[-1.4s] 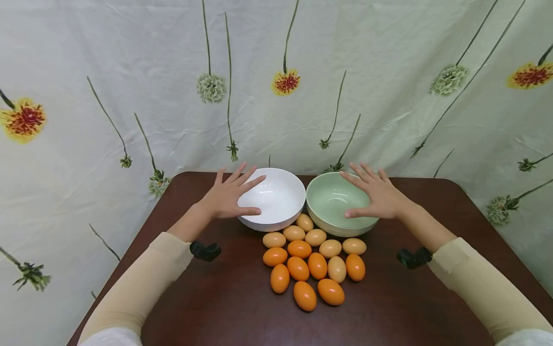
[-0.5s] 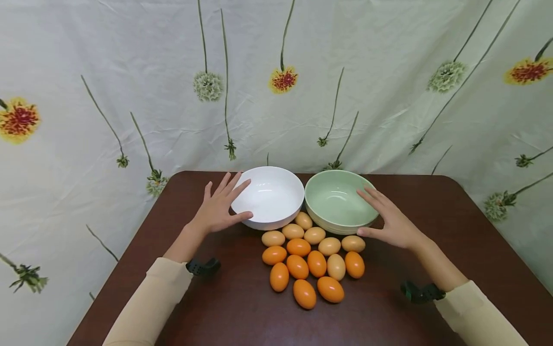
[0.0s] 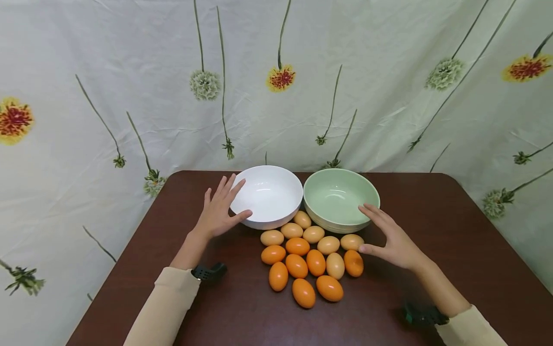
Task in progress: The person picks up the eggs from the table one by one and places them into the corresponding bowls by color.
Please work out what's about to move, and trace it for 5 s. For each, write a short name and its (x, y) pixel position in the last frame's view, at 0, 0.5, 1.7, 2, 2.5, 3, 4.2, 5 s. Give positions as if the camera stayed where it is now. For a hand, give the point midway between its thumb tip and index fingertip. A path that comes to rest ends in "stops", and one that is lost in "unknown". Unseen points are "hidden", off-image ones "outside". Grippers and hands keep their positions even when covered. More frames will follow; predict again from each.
orange egg: (353, 263) (353, 263) (353, 263) (353, 263) (354, 264) (354, 263) (355, 263) (349, 245)
left hand: (238, 196) (234, 195) (228, 197) stops
right hand: (348, 227) (350, 244) (345, 262) (342, 264) (342, 265) (342, 265) (343, 263) (339, 246)

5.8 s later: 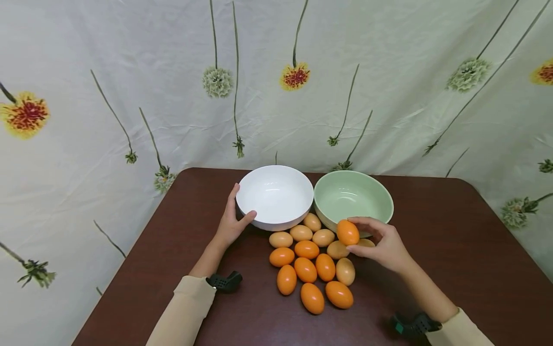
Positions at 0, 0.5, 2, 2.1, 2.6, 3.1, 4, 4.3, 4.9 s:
orange egg: (347, 233) (339, 221) (305, 190) (303, 189) (290, 189) (279, 190) (279, 195) (280, 199) (280, 202)
right hand: (337, 234) (328, 222) (295, 190) (293, 189) (278, 189) (266, 190) (266, 197) (267, 202) (268, 204)

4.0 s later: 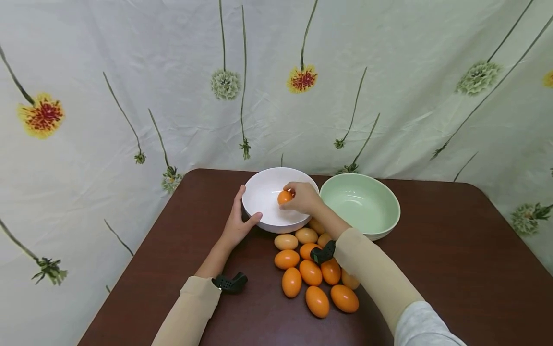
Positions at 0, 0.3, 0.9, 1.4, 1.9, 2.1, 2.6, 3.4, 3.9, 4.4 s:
orange egg: (285, 197) (286, 201) (286, 204) (288, 206) stops
right hand: (271, 198) (273, 203) (274, 206) (270, 199) (274, 194) (281, 195) (292, 203) (303, 237) (319, 262) (327, 276)

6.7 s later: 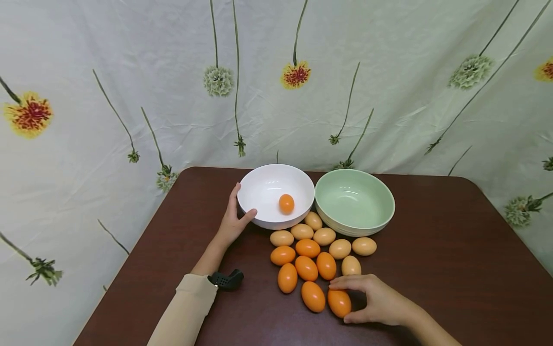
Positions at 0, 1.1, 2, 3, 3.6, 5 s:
orange egg: (339, 303) (335, 284) (321, 255) (302, 227) (287, 210) (274, 203)
right hand: (325, 302) (324, 283) (310, 254) (290, 226) (275, 210) (259, 203)

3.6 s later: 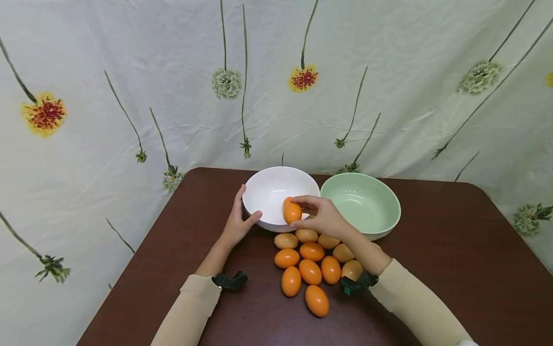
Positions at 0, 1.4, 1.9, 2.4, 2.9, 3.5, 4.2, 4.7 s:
orange egg: (292, 212) (279, 205) (280, 211) stops
right hand: (280, 212) (264, 204) (265, 211) (268, 216) (267, 214) (269, 197) (284, 206) (289, 222)

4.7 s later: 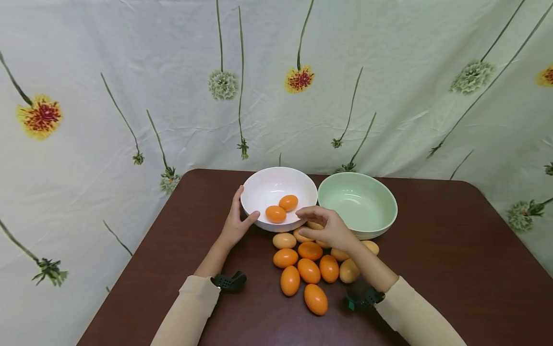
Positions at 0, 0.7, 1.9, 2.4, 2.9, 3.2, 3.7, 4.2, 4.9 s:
orange egg: (315, 300) (315, 300) (315, 300) (316, 305) (317, 305) (317, 304) (314, 292) (310, 276) (299, 252)
right hand: (287, 222) (288, 258) (299, 300) (304, 306) (304, 308) (304, 307) (300, 295) (297, 279) (285, 254)

